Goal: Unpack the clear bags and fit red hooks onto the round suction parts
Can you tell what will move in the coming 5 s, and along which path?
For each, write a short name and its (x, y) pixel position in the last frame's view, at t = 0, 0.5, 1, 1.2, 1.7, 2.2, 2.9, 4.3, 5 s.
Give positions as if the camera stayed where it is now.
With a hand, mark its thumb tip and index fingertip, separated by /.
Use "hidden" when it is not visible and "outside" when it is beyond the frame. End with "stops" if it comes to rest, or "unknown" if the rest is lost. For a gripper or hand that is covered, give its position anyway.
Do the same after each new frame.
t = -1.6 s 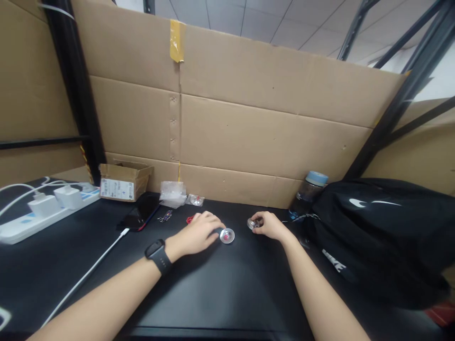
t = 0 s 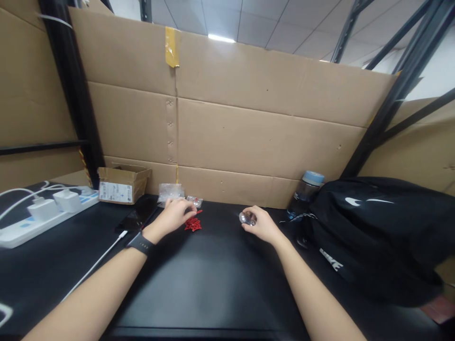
small clear plastic bag: (195, 202) (195, 202) (201, 203) (203, 203) (228, 226) (228, 250) (232, 237) (221, 212) (170, 192)
right hand: (244, 227)/(242, 216) (250, 228)/(248, 222) (252, 224)/(248, 221) (252, 224)/(248, 221) (239, 230)/(235, 221) (229, 235)/(230, 237) (237, 221)/(237, 226) (240, 211)/(239, 211) (245, 208)/(241, 209)

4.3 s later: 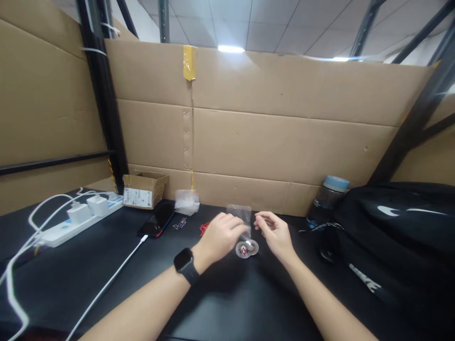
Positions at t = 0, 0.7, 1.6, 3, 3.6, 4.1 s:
small clear plastic bag: (240, 220) (187, 198) (186, 198) hidden hidden hidden
round clear suction disc: (242, 250) (242, 250) (244, 244) (251, 247) (251, 248) (249, 252)
round clear suction disc: (252, 247) (252, 247) (252, 247) (267, 232) hidden hidden
left hand: (240, 230)/(245, 230) (187, 207)/(193, 194) (198, 206)/(205, 199) (206, 223)/(204, 226) (219, 225)/(222, 227) (247, 253)/(248, 254)
right hand: (258, 218)/(256, 218) (262, 216)/(258, 217) (244, 251)/(239, 238) (267, 235)/(267, 230) (263, 252)/(254, 240) (248, 251)/(246, 250)

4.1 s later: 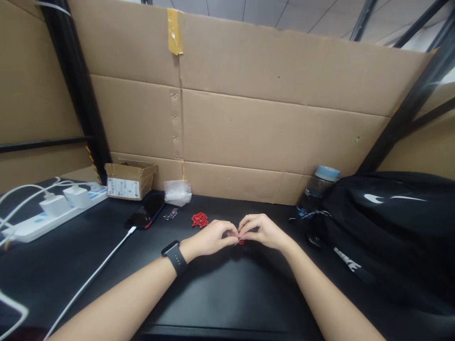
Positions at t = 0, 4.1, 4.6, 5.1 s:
round clear suction disc: (240, 240) (257, 221) stops
right hand: (240, 239)/(237, 238) (257, 228)/(256, 216) stops

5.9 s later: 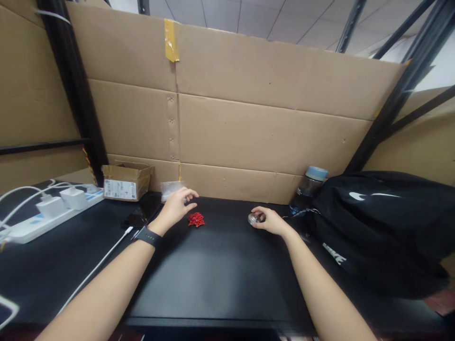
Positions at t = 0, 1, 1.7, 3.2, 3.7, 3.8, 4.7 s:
round clear suction disc: (254, 219) (254, 218) (253, 219) (227, 219) stops
small red hook: hidden hidden (194, 207) (223, 218) (223, 216) (224, 216) (227, 218)
left hand: (198, 204)/(198, 199) (205, 212)/(209, 196) (203, 209)/(202, 210) (223, 216)/(223, 220) (223, 214)/(224, 219) (223, 215)/(223, 218) (221, 218)/(224, 219)
right hand: (255, 226)/(253, 214) (255, 227)/(252, 215) (253, 223)/(253, 213) (228, 226)/(228, 210) (224, 226)/(227, 214) (225, 226)/(228, 216) (224, 230)/(229, 213)

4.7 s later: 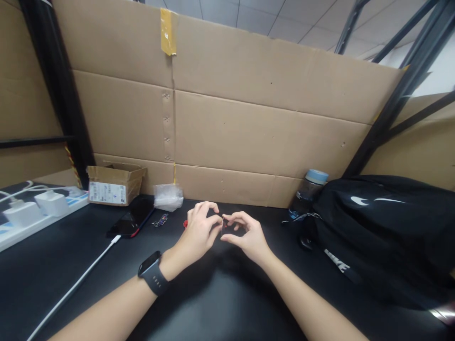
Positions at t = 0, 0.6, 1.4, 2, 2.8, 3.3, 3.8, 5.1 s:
round clear suction disc: (224, 224) (226, 226) (226, 230) (223, 235) (236, 245) stops
round clear suction disc: hidden hidden hidden hidden (251, 226) (253, 225) (253, 224) (223, 220)
small red hook: (225, 224) (225, 226) (225, 230) (225, 234) (236, 241) (236, 241) (236, 241) hidden
small red hook: hidden hidden hidden hidden hidden (191, 223) (202, 217) (219, 218)
left hand: (219, 224)/(222, 226) (221, 225)/(222, 225) (221, 226)/(222, 228) (225, 241)/(226, 236) (191, 228)/(195, 226) (193, 227)/(194, 228) (202, 217)/(201, 218) (223, 220)/(223, 222)
right hand: (222, 239)/(227, 219) (229, 228)/(224, 227) (230, 231)/(225, 231) (233, 233)/(230, 235) (243, 231)/(240, 227) (255, 229)/(250, 221) (254, 230)/(251, 220) (222, 231)/(228, 219)

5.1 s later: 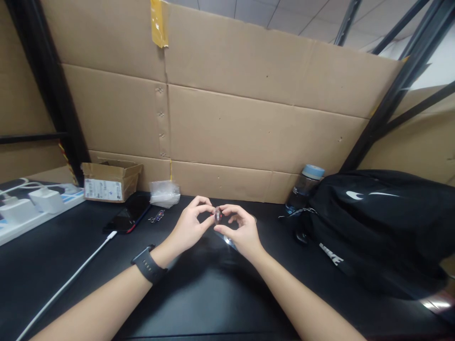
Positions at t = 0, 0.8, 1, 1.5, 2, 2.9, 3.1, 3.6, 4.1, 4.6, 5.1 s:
round clear suction disc: (229, 241) (229, 241) (229, 241) (229, 241) (228, 238) (221, 224) (221, 222) (234, 221) (233, 220) (246, 211) (241, 223)
round clear suction disc: (218, 215) (220, 219) (218, 223) (217, 232) (216, 231) (219, 223) (219, 222) (231, 221) (231, 219) (243, 211) (238, 223)
small clear plastic bag: hidden hidden hidden hidden hidden hidden hidden (170, 197) (163, 189) (221, 219) (217, 230)
small red hook: (215, 213) (219, 220) (219, 222) (218, 227) (213, 228) (213, 220) (212, 219) (236, 220) (236, 218) (249, 211) (244, 222)
left hand: (218, 215)/(218, 218) (218, 218)/(218, 219) (216, 214)/(222, 211) (220, 227)/(218, 230) (215, 228)/(214, 229) (218, 220)/(218, 223) (218, 221)/(218, 223) (171, 204)/(171, 198) (163, 191)/(163, 192) (225, 238)/(223, 241) (218, 254)/(226, 239)
right hand: (217, 226)/(224, 215) (224, 219)/(222, 222) (224, 221)/(223, 225) (226, 222)/(223, 223) (233, 236)/(231, 237) (223, 222)/(222, 217) (223, 222)/(219, 214) (230, 229)/(226, 216) (231, 228)/(227, 215) (241, 217)/(240, 205) (237, 232)/(234, 217)

